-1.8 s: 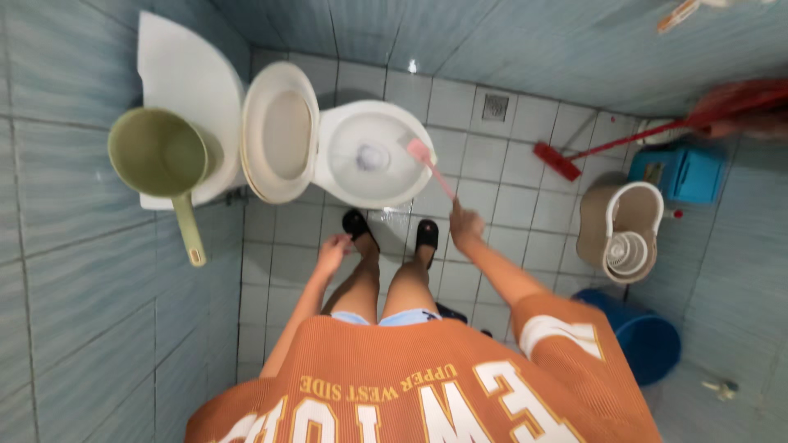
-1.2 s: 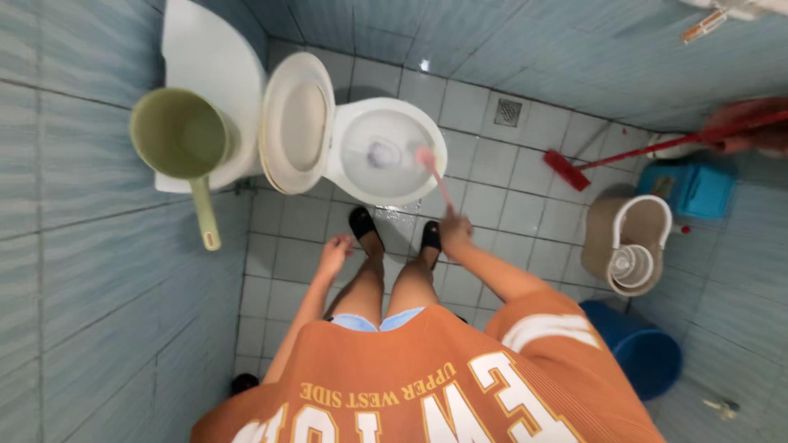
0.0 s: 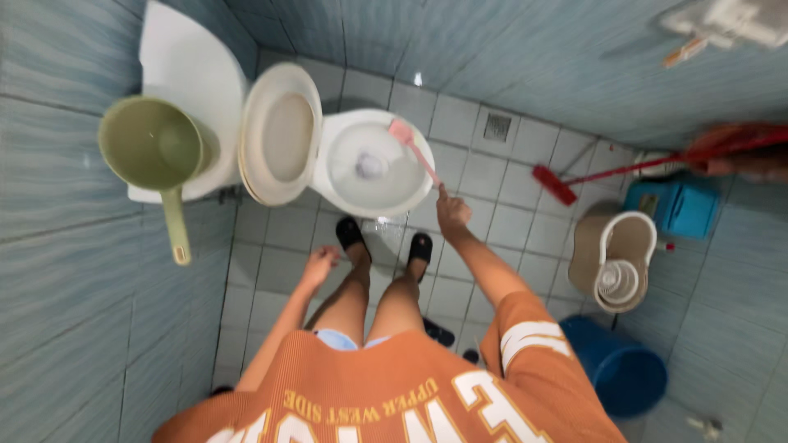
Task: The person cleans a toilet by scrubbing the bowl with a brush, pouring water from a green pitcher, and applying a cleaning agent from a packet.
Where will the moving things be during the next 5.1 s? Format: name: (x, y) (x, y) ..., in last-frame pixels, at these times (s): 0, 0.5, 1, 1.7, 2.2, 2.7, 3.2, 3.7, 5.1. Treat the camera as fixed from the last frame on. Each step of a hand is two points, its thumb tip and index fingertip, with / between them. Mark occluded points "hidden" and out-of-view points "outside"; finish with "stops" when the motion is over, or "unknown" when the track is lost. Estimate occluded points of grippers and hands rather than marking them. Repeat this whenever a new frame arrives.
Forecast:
pink toilet brush: (420, 156) (402, 137) (400, 144) (400, 130) (393, 129) (378, 144) (340, 180) (324, 194) (346, 228)
left hand: (336, 245)/(340, 246) (337, 238)/(340, 239) (332, 237)/(336, 237) (327, 238)/(332, 238) (325, 241)/(330, 239) (325, 234)/(331, 231) (321, 238)/(327, 236) (308, 249)/(315, 247) (315, 250)/(321, 249)
right hand: (447, 206)/(446, 182) (434, 189)/(431, 163) (436, 190)/(430, 162) (447, 163)/(428, 135) (443, 161)/(423, 134) (413, 176)/(406, 152) (347, 207)/(349, 198) (326, 219)/(330, 208) (369, 263)/(366, 241)

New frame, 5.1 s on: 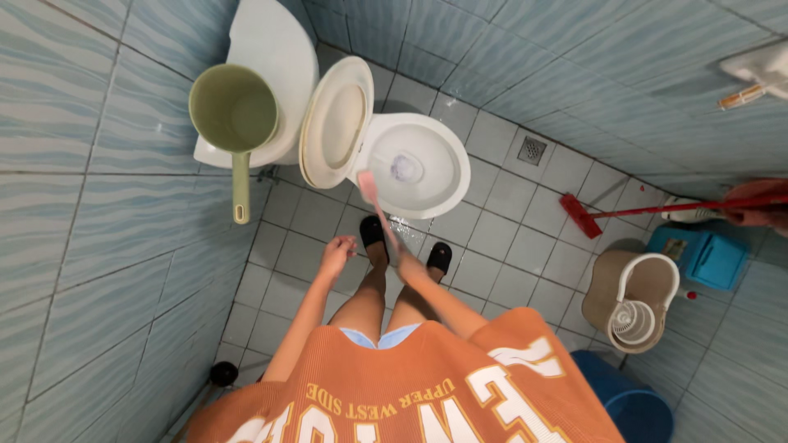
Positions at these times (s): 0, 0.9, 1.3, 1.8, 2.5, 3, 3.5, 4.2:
pink toilet brush: (382, 219) (396, 219) (426, 236) (463, 248) (447, 244) (461, 240) (466, 236) (468, 214)
left hand: (351, 235)/(357, 235) (372, 239)/(377, 238) (374, 243)/(377, 243) (380, 243)/(384, 244) (379, 242)/(383, 243) (374, 242)/(377, 242) (371, 242)/(375, 241) (369, 238)/(371, 240)
right hand: (399, 256)/(399, 236) (423, 248)/(418, 235) (454, 271)/(446, 250) (483, 286)/(484, 281) (470, 286)/(474, 280) (476, 280)/(484, 279) (472, 277)/(476, 266) (470, 258)/(480, 236)

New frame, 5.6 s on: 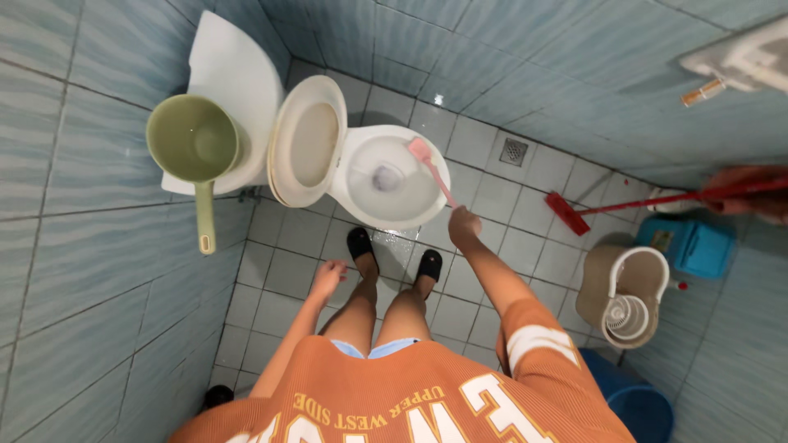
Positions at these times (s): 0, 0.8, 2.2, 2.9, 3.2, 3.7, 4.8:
pink toilet brush: (438, 178) (438, 162) (470, 185) (405, 202) (381, 207) (380, 252) (353, 233)
left hand: (344, 258)/(349, 259) (335, 260)/(340, 260) (412, 246)/(415, 243) (406, 280)/(409, 275) (392, 300)/(395, 292) (358, 317)/(363, 310) (371, 321)/(375, 314)
right hand: (454, 219)/(461, 213) (464, 195)/(467, 186) (497, 210)/(509, 213) (433, 225)/(444, 238) (397, 224)/(408, 236) (402, 273)/(409, 276) (389, 256)/(393, 253)

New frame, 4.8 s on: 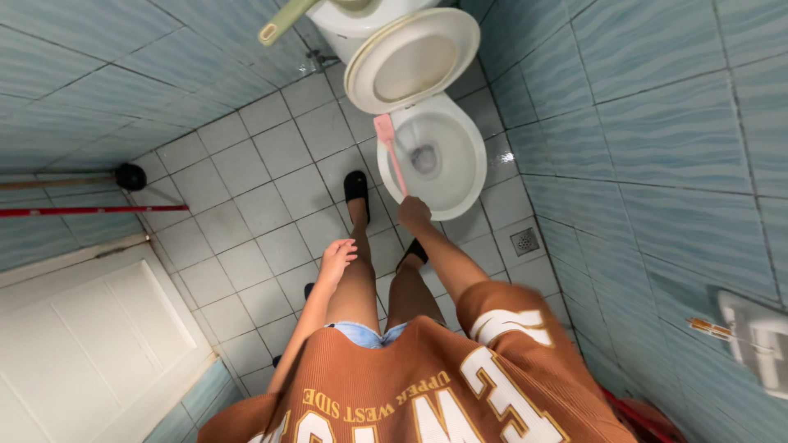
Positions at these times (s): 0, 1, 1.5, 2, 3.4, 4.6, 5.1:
pink toilet brush: (395, 165) (428, 243) (417, 229) (419, 231) (478, 255) (486, 215) (474, 220)
left hand: (348, 243)/(354, 241) (354, 247)/(359, 246) (361, 245)/(365, 243) (372, 245)/(377, 241) (381, 252)/(386, 250) (372, 250)/(377, 248) (367, 249)/(371, 248)
right hand: (404, 210)/(408, 211) (448, 283)/(454, 280) (441, 270)/(446, 268) (434, 269)/(439, 270) (497, 291)/(503, 290) (493, 260)/(499, 263) (487, 255)/(497, 248)

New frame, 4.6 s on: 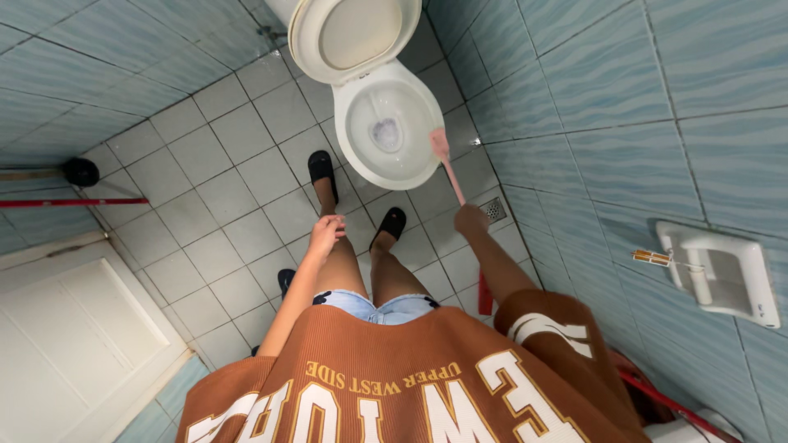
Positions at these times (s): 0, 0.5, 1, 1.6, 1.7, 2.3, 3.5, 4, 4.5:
pink toilet brush: (452, 177) (440, 183) (419, 188) (386, 165) (385, 163) (368, 144) (389, 141) (403, 143) (416, 160)
left hand: (338, 218)/(343, 216) (333, 216)/(338, 216) (324, 214)/(330, 213) (296, 209)/(301, 210) (294, 206)/(300, 207) (290, 176)/(298, 176) (284, 159)/(290, 161) (296, 164)/(302, 165) (332, 204)/(338, 202)
right hand: (461, 222)/(467, 224) (454, 217)/(464, 210) (427, 213)/(429, 211) (392, 176)/(395, 184) (389, 173)/(392, 182) (369, 166)/(375, 174) (400, 175)/(406, 176) (412, 169)/(414, 168) (427, 184)/(430, 175)

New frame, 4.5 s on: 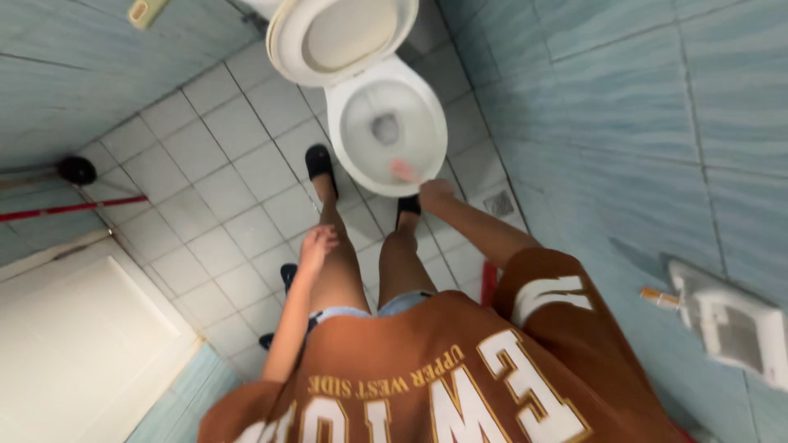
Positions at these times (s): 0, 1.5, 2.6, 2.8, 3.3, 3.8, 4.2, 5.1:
pink toilet brush: (416, 181) (403, 194) (407, 190) (420, 198) (424, 203) (428, 187) (411, 183) (454, 229)
left hand: (327, 232)/(333, 229) (317, 301)/(321, 297) (314, 264)/(319, 261) (314, 242)/(320, 240) (210, 0)/outside outside outside (422, 183)/(427, 177)
right hand: (428, 206)/(431, 196) (413, 225)/(416, 220) (413, 216)/(417, 211) (432, 209)/(439, 218) (440, 236)/(430, 239) (422, 242)/(414, 245) (417, 228)/(407, 227) (462, 264)/(460, 258)

